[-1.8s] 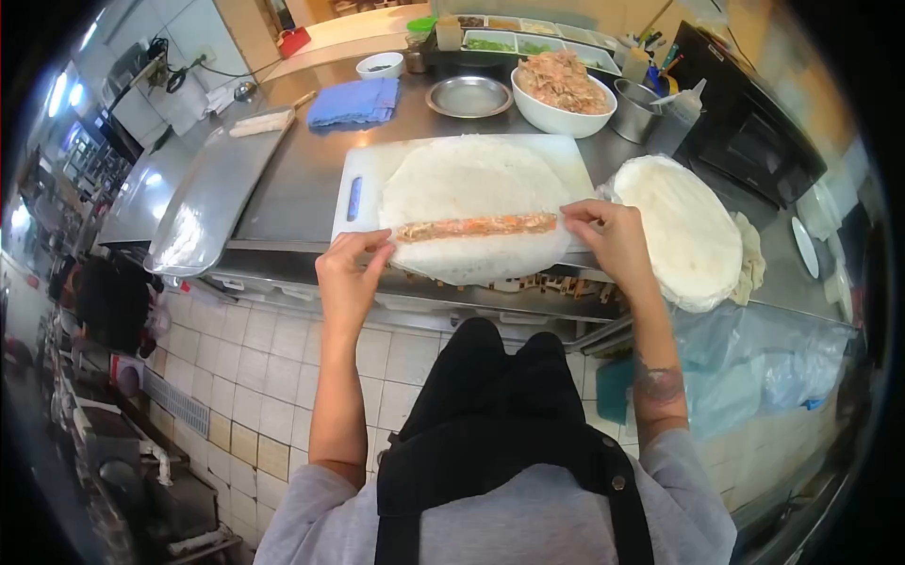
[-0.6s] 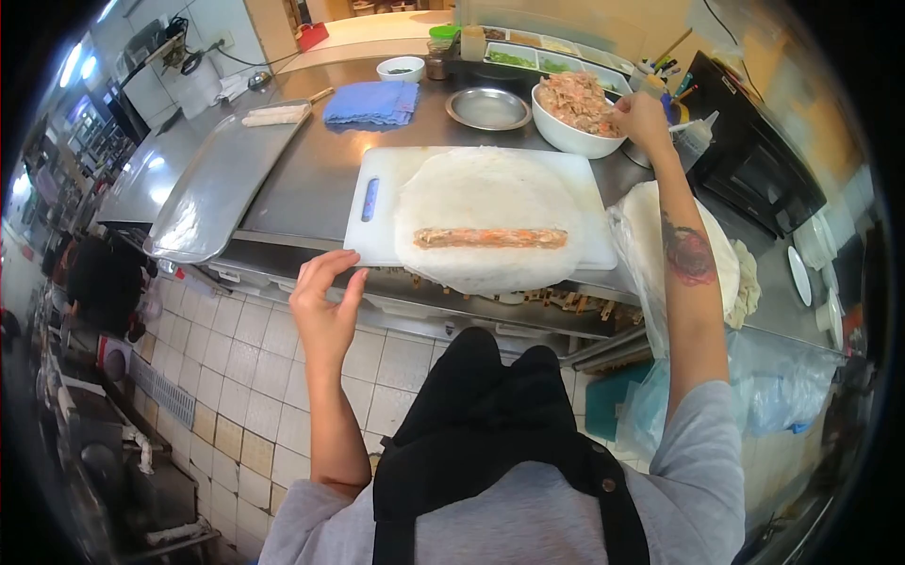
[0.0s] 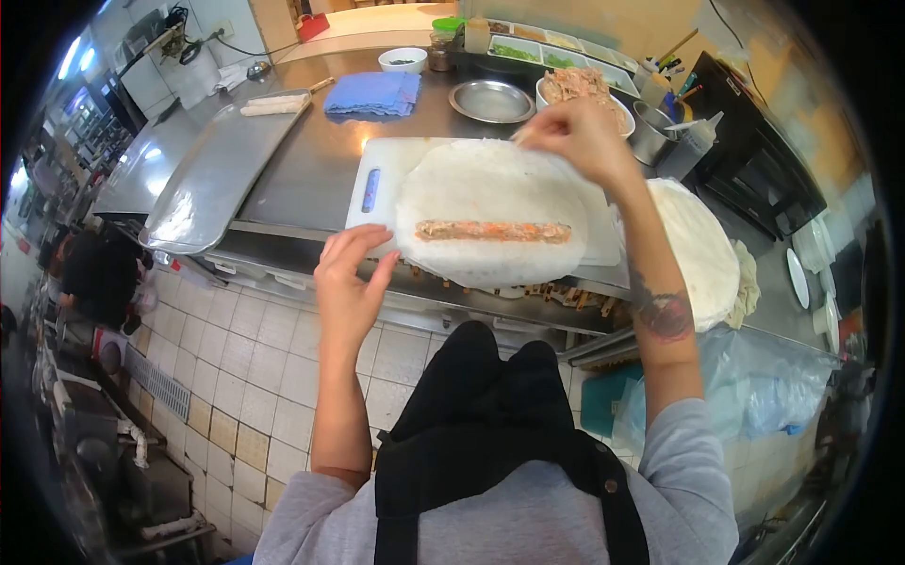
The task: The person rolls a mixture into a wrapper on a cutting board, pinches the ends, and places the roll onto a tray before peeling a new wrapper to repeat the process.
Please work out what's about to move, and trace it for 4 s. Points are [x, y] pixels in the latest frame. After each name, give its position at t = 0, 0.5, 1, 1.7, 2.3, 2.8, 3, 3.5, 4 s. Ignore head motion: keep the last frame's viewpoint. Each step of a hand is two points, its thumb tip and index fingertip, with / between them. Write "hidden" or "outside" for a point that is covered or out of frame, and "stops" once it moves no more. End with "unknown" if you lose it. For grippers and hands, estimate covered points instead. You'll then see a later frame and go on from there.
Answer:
left hand: [393, 253]/[387, 237] [460, 235]/[463, 226] [461, 244]/[459, 218] [455, 234]/[452, 217] [424, 233]/[427, 219] [424, 279]/[432, 258] [434, 282]/[459, 270] [458, 285]/[477, 282] [468, 274]/[479, 265]
right hand: [526, 144]/[530, 138] [473, 229]/[470, 212] [473, 229]/[472, 219] [475, 234]/[480, 221] [432, 245]/[444, 227] [571, 245]/[574, 229] [569, 245]/[572, 226] [567, 243]/[565, 220] [547, 288]/[554, 250]

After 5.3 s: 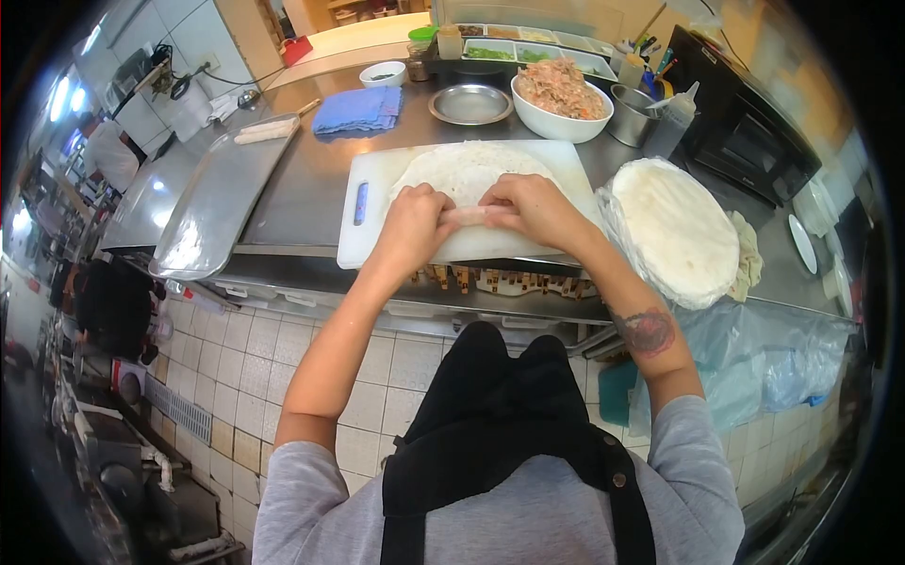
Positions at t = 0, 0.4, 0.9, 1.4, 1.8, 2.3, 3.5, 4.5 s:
left hand: [451, 225]/[449, 208] [444, 230]/[435, 212] [488, 224]/[483, 210] [508, 224]/[500, 208] [445, 231]/[440, 215] [427, 236]/[421, 218] [428, 236]/[422, 221] [405, 210]/[404, 211]
right hand: [492, 219]/[489, 204] [460, 230]/[464, 210] [536, 227]/[533, 205] [532, 228]/[530, 209] [517, 230]/[515, 208] [476, 234]/[480, 211] [455, 239]/[458, 217] [539, 204]/[533, 198]

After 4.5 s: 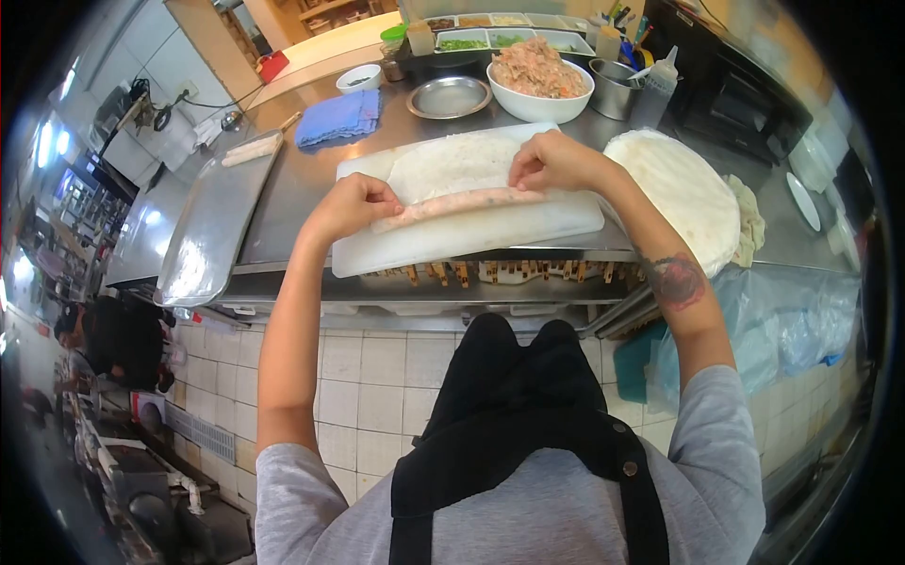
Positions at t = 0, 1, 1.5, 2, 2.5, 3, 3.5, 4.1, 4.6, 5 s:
white spring roll wrapper with filling: [460, 191] [466, 193] [461, 182] [458, 183] [463, 179] [461, 175] [453, 174] [456, 170] [453, 165] [451, 161]
left hand: [394, 212]/[393, 214] [412, 222]/[417, 202] [402, 197]/[408, 191] [415, 211]/[423, 190] [403, 206]/[406, 192] [397, 190]/[398, 186] [397, 202]/[403, 185] [390, 188]/[391, 179] [386, 180]/[389, 174] [388, 178]/[389, 167]
right hand: [527, 190]/[521, 184] [522, 206]/[509, 188] [517, 178]/[512, 175] [464, 200]/[452, 180] [525, 187]/[516, 173] [522, 167]/[523, 163] [461, 185]/[450, 169] [526, 169]/[522, 158] [520, 155]/[514, 149] [516, 154]/[511, 146]

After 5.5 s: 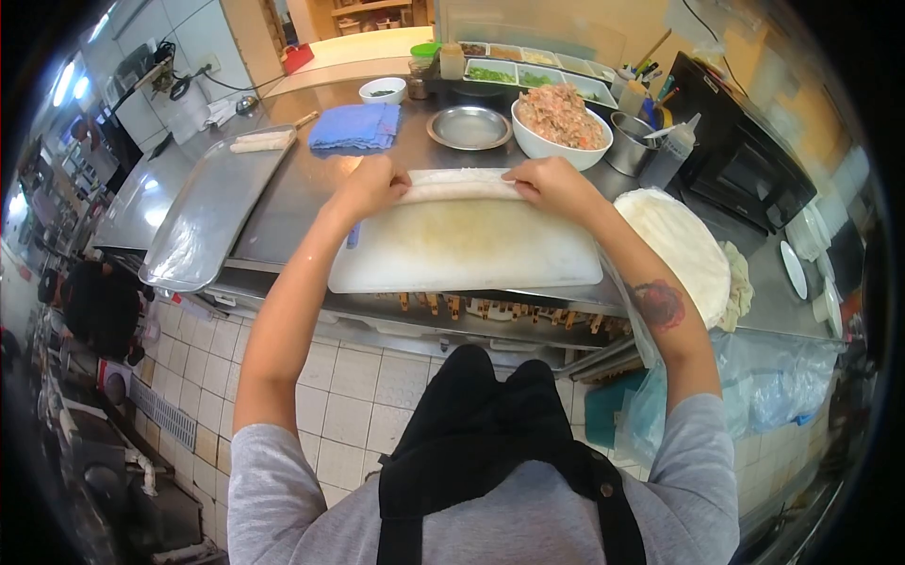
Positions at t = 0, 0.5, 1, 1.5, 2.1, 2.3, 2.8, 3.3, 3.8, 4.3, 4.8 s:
white spring roll wrapper with filling: [460, 186] [457, 182] [456, 177] [467, 208] [474, 195] [474, 201] [472, 211] [465, 258] [449, 334] [454, 357] [451, 354]
left hand: [399, 193]/[403, 184] [398, 180]/[402, 175] [403, 172]/[411, 172] [438, 211]/[428, 207] [478, 216]/[456, 175] [479, 233]/[460, 188] [475, 252]/[464, 207] [492, 322]/[495, 302] [482, 317]/[467, 345] [475, 352]/[473, 341] [477, 355]/[472, 352]
right hand: [519, 190]/[510, 181] [512, 178]/[508, 175] [499, 189]/[481, 170] [502, 218]/[489, 202] [481, 210]/[473, 172] [483, 231]/[478, 186] [487, 242]/[476, 199] [514, 286]/[511, 261] [503, 354]/[509, 316] [454, 355]/[452, 341] [461, 360]/[462, 352]

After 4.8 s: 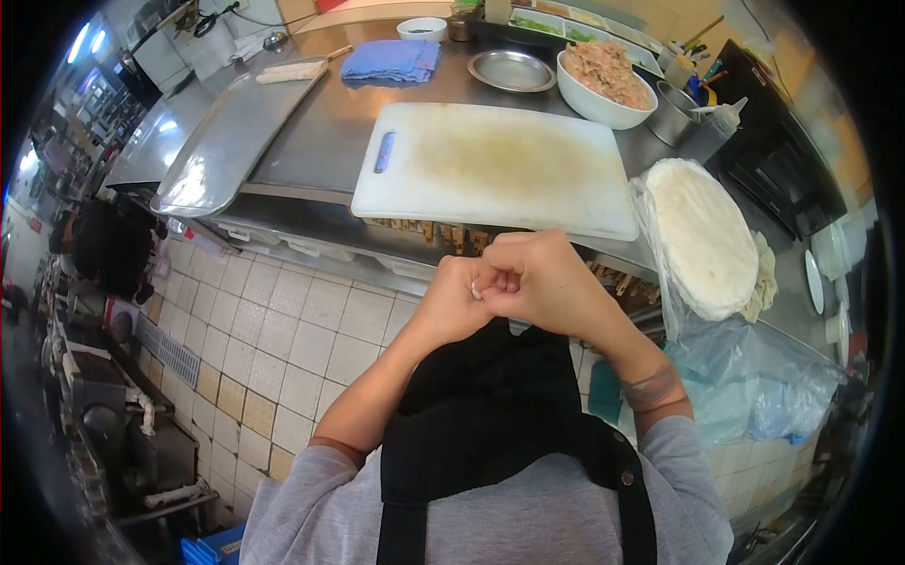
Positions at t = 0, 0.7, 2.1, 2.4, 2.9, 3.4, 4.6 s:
white spring roll wrapper with filling: [478, 290] [489, 300] [489, 301] [461, 284] [510, 270] [489, 298] [500, 293]
left hand: [504, 296]/[499, 293] [521, 314]/[511, 303] [524, 315]/[514, 295] [390, 217]/[403, 245] [512, 330]/[510, 319] [517, 299]/[514, 289] [534, 306]/[531, 286]
right hand: [491, 296]/[492, 287] [498, 298]/[502, 287] [482, 299]/[500, 278] [500, 346]/[472, 280] [533, 287]/[504, 244] [486, 298]/[488, 284] [513, 283]/[505, 276]

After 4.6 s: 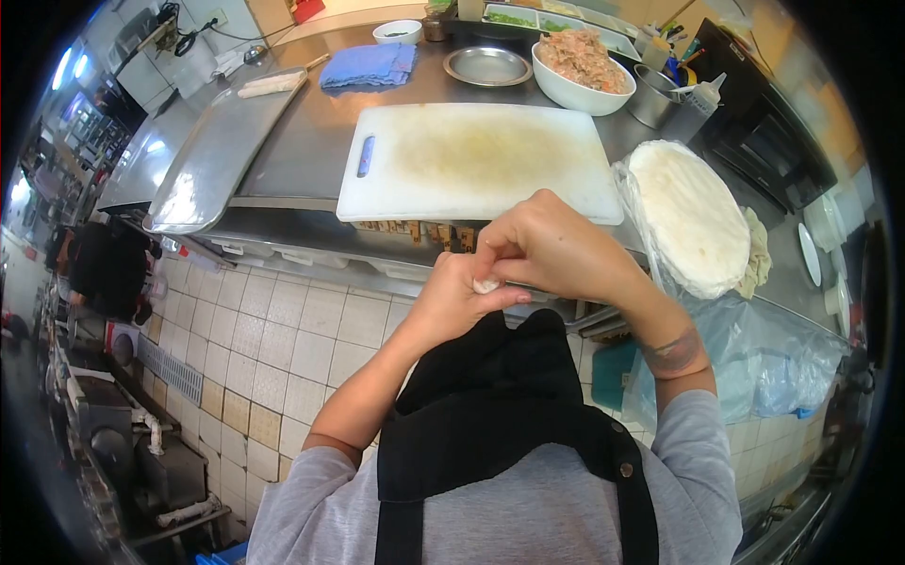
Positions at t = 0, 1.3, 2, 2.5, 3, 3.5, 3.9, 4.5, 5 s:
white spring roll wrapper with filling: [485, 285] [502, 130] [474, 200] [290, 146] [254, 94] [262, 91] [266, 88] [271, 93] [274, 91]
left hand: [521, 296]/[517, 277] [385, 135]/[394, 126] [472, 236]/[482, 236] [269, 152]/[288, 156] [244, 98]/[243, 101] [261, 97]/[257, 101] [269, 89]/[264, 93] [238, 92]/[239, 92] [238, 89]/[228, 99]
right hand: [496, 274]/[487, 268] [462, 147]/[484, 98] [500, 218]/[494, 194] [471, 201]/[465, 149] [546, 197]/[546, 167] [540, 196]/[540, 171] stops

